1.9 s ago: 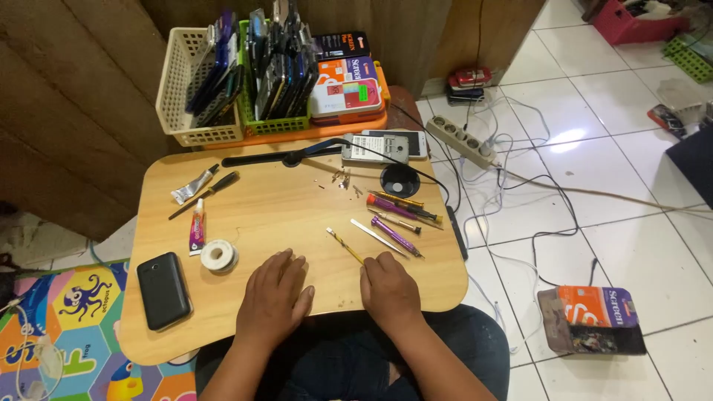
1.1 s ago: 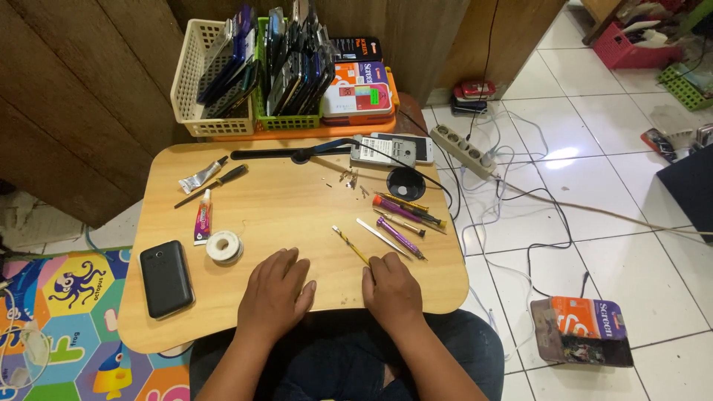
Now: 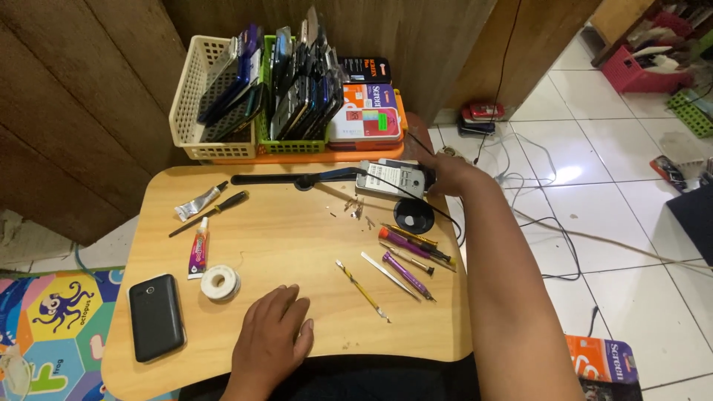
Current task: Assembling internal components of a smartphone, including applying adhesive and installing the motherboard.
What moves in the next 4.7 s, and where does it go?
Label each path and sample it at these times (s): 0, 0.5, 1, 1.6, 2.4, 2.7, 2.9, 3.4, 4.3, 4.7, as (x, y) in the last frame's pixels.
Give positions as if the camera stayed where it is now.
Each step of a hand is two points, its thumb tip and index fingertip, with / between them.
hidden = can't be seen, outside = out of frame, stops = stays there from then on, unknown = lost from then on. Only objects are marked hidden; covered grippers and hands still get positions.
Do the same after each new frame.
white and gold smartphone: (414, 170) (431, 165) (397, 242) (322, 319) (313, 319) (306, 314) (308, 315) (310, 309) (307, 300) (307, 301)
yellow-handled pry tool: (362, 291) (362, 291) (362, 291) (362, 291) (355, 289) (357, 292) (366, 290) (360, 303) (339, 332) (339, 332)
left hand: (308, 324)/(305, 305) (307, 323)/(306, 305) (300, 319)/(288, 282) (307, 359)/(308, 293) (303, 347)/(292, 285) (298, 342)/(283, 284) (303, 343)/(286, 287) (304, 336)/(284, 284) (303, 329)/(279, 284) (302, 330)/(281, 284)
right hand: (430, 196)/(414, 161) (442, 186)/(445, 166) (416, 264)/(417, 237) (334, 325)/(332, 309) (370, 308)/(366, 293) (375, 305)/(370, 283) (381, 299)/(377, 280) (377, 300)/(377, 285) (321, 396)/(321, 355) (352, 387)/(360, 390)

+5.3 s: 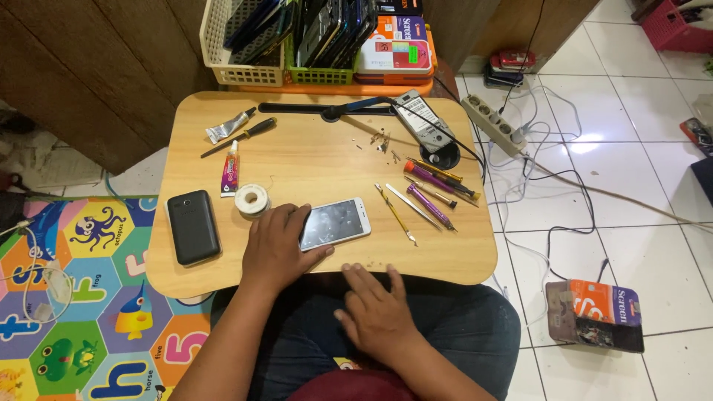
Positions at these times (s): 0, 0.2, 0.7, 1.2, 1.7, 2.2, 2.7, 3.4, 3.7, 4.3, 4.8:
white and gold smartphone: (332, 225) (332, 225) (331, 224) (329, 228) (333, 236) (335, 238) (340, 258) (368, 286) (388, 291) (400, 283) (395, 287)
left hand: (329, 251)/(308, 207) (327, 252)/(307, 208) (325, 254)/(304, 203) (319, 253)/(307, 203) (310, 251)/(312, 242) (321, 264)/(318, 239) (322, 268)/(309, 252) (376, 314)/(362, 294) (397, 310)/(382, 292) (379, 295)/(373, 283) (370, 293)/(366, 282)
right hand: (339, 310)/(351, 304) (376, 298)/(386, 303) (390, 264)/(390, 257) (366, 228)/(376, 195) (371, 243)/(368, 241) (374, 250)/(368, 239) (378, 257)/(374, 246) (360, 287)/(360, 263) (359, 288)/(354, 267) (365, 285)/(358, 272) (363, 292)/(360, 263)

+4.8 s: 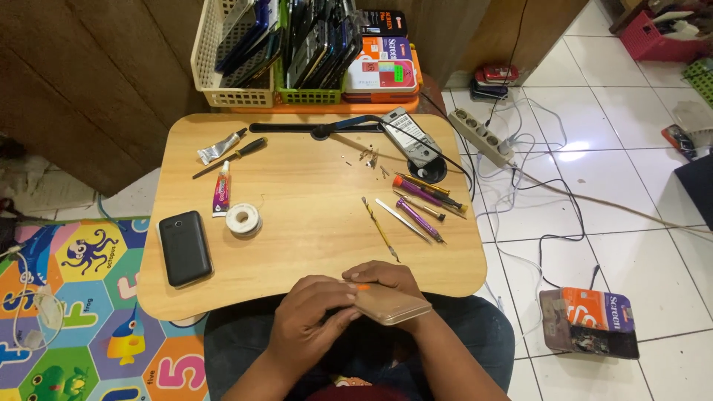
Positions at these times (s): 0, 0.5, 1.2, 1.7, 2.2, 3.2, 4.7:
white and gold smartphone: (385, 302) (349, 300) (319, 296) (318, 304) (328, 309) (338, 318) (302, 230)
left hand: (360, 309)/(355, 298) (323, 299)/(326, 288) (323, 319)/(301, 258) (313, 335)/(303, 274) (330, 350)/(317, 278) (315, 292)/(367, 302) (277, 204)/(299, 203)
right hand: (354, 308)/(351, 279) (357, 294)/(357, 282) (368, 297)/(363, 287) (366, 308)/(366, 283) (389, 301)/(375, 288) (381, 300)/(369, 265) (380, 241)/(378, 228)

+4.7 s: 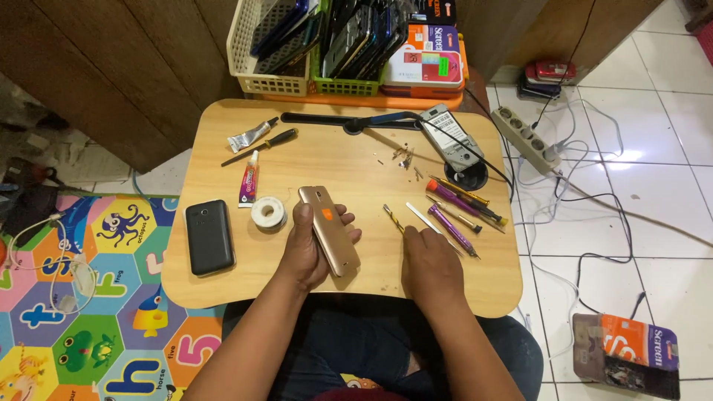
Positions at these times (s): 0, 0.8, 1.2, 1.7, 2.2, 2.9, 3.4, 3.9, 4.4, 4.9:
white and gold smartphone: (330, 231) (344, 229) (342, 227) (340, 230) (311, 273) (306, 294) (334, 332) (354, 343) (384, 378) (399, 398)
yellow-handled pry tool: (401, 228) (426, 267) (417, 259) (415, 268) stops
flat silver spudger: (432, 227) (432, 227) (432, 227) (426, 220) (423, 224) (381, 344) (369, 346) hidden hidden hidden
left hand: (306, 202)/(328, 201) (318, 212)/(316, 204) (318, 212)/(309, 203) (311, 209)/(311, 200) (296, 248)/(333, 229) (314, 267)/(342, 254) (307, 292)/(335, 264) (315, 323)/(390, 324) outside/(404, 355) outside/(419, 370)
right hand: (410, 248)/(408, 235) (430, 278)/(420, 261) (421, 270)/(420, 257) (430, 257)/(431, 238) (431, 249)/(432, 224) (395, 350)/(387, 325) (363, 374)/(349, 352) (374, 375)/(358, 369) (368, 373)/(370, 365) (363, 345)/(362, 330)

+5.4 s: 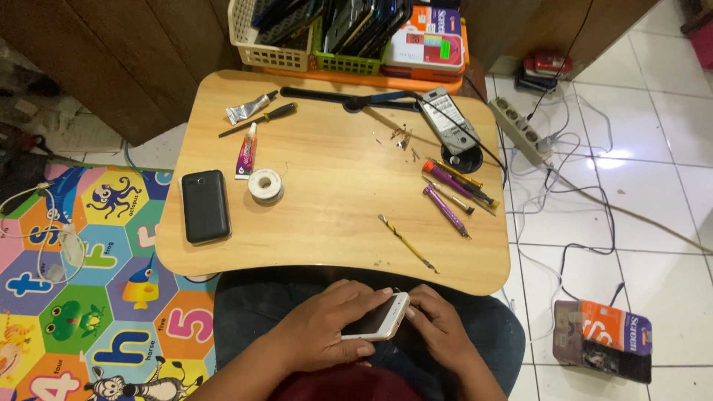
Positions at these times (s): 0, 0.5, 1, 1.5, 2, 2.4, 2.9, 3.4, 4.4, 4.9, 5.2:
white and gold smartphone: (373, 316) (372, 314) (352, 297) (362, 291) (370, 294) (368, 300) (362, 295) (360, 296) (353, 300) (358, 293) (365, 290)
flat silver spudger: hidden (425, 313) (418, 316) (399, 354) (399, 364) (417, 360) (410, 348) (404, 353) (384, 367) (389, 357) (405, 339)
left hand: (369, 347)/(390, 291) (376, 348)/(384, 288) (335, 293)/(369, 263) (337, 256)/(372, 258) (347, 260)/(388, 280) (357, 295)/(345, 248) (357, 300)/(337, 255) (352, 300)/(334, 257) (331, 287)/(339, 258) (332, 271)/(344, 250) (342, 276)/(344, 259)
right hand: (406, 307)/(396, 308) (440, 318)/(424, 304) (436, 324)/(416, 305) (398, 325)/(397, 312) (398, 329)/(406, 313) (413, 337)/(409, 306) (408, 323)/(402, 302) (400, 321)/(397, 310) (390, 326)/(383, 320) (397, 322)/(387, 309) (403, 313)/(397, 297)

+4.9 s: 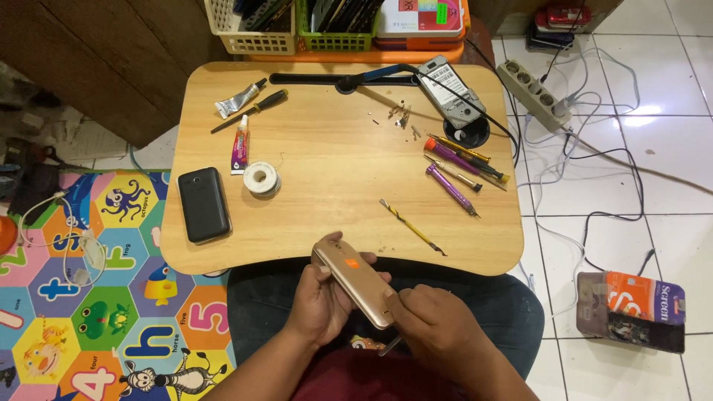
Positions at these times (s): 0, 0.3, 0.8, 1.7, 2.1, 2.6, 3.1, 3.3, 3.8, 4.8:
white and gold smartphone: (356, 282) (363, 279) (365, 278) (354, 274) (354, 275) (358, 275) (365, 275) (366, 273) (364, 273) (346, 248)
flat silver spudger: (391, 345) (406, 326) (409, 309) (416, 279) (414, 284) (419, 282) hidden hidden hidden hidden
left hand: (330, 262)/(341, 239) (340, 266)/(342, 248) (343, 271)/(339, 256) (334, 286)/(318, 255) (334, 290)/(318, 257) (340, 290)/(323, 258) (351, 296)/(324, 265) (353, 294)/(325, 264) (354, 292)/(325, 264) (347, 268)/(295, 219)
right hand: (398, 309)/(387, 297) (404, 300)/(396, 285) (404, 295)/(392, 280) (407, 298)/(396, 259) (407, 301)/(394, 258) (414, 300)/(398, 258) (409, 296)/(409, 250) (410, 291)/(405, 250) (414, 286)/(399, 250) (394, 285)/(385, 247)

